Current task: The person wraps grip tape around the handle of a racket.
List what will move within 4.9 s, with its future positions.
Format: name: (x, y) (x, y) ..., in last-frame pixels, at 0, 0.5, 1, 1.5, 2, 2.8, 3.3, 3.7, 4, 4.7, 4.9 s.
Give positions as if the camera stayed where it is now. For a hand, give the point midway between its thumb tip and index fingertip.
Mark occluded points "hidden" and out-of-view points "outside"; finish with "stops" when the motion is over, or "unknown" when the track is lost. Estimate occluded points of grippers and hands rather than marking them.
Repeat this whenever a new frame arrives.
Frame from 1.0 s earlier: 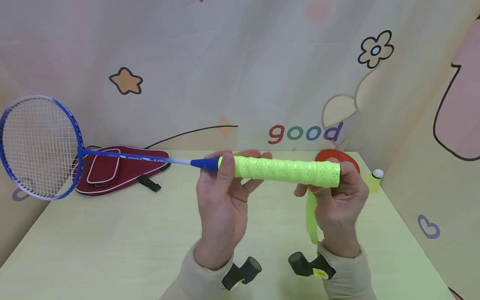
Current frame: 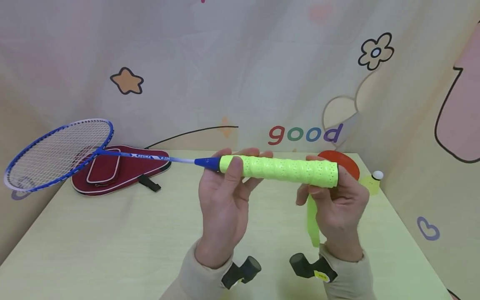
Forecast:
blue badminton racket: (173, 159) (175, 155) (182, 161) (188, 164) (178, 166) (187, 167) (180, 164) (182, 164) (185, 163) (188, 160) (180, 163)
left hand: (238, 153) (236, 155) (241, 155) (246, 157) (244, 159) (247, 158) (244, 157) (248, 161) (250, 162) (251, 156) (247, 158)
right hand: (307, 170) (306, 171) (306, 181) (312, 171) (311, 171) (315, 169) (312, 167) (315, 167) (319, 180) (315, 168) (313, 166)

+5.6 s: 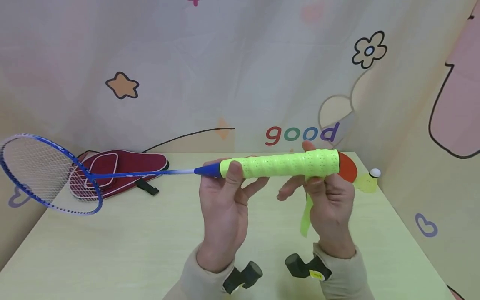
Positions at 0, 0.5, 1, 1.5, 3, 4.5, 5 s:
blue badminton racket: (173, 172) (176, 164) (186, 165) (176, 167) (172, 168) (172, 172) (182, 175)
neon green grip tape: (309, 170) (306, 183) (309, 176) (310, 174) (312, 172) (306, 165) (312, 171)
left hand: (240, 161) (237, 159) (244, 157) (242, 161) (242, 161) (243, 161) (250, 164)
right hand: (308, 161) (298, 171) (307, 167) (301, 169) (304, 164) (301, 167) (309, 166)

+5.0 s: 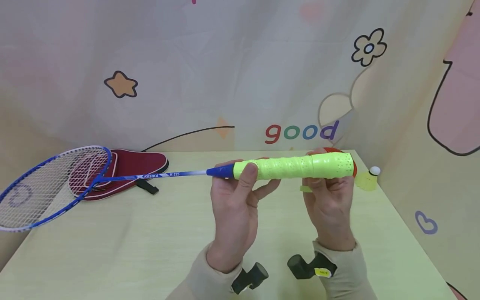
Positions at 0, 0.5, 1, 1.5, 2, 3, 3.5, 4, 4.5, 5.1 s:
blue badminton racket: (182, 173) (179, 170) (177, 176) (182, 175) (176, 178) (175, 173) (176, 172) (188, 172) (183, 174) (174, 165)
neon green grip tape: (312, 168) (315, 166) (312, 164) (316, 163) (311, 160) (312, 163) (315, 169) (324, 169) (318, 165) (307, 163)
right hand: (309, 164) (314, 167) (308, 162) (314, 168) (309, 166) (313, 166) (316, 165) (329, 171) (327, 160) (313, 156)

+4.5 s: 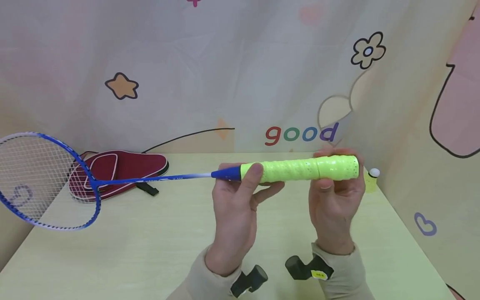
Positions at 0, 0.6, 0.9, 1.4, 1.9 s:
blue badminton racket: (185, 177) (176, 168) (176, 166) (178, 161) (181, 175)
neon green grip tape: (318, 168) (307, 166) (307, 167) (305, 173) (302, 188)
left hand: (257, 165) (251, 160) (252, 158) (251, 157) (263, 179)
right hand: (327, 163) (313, 159) (310, 160) (307, 172) (298, 180)

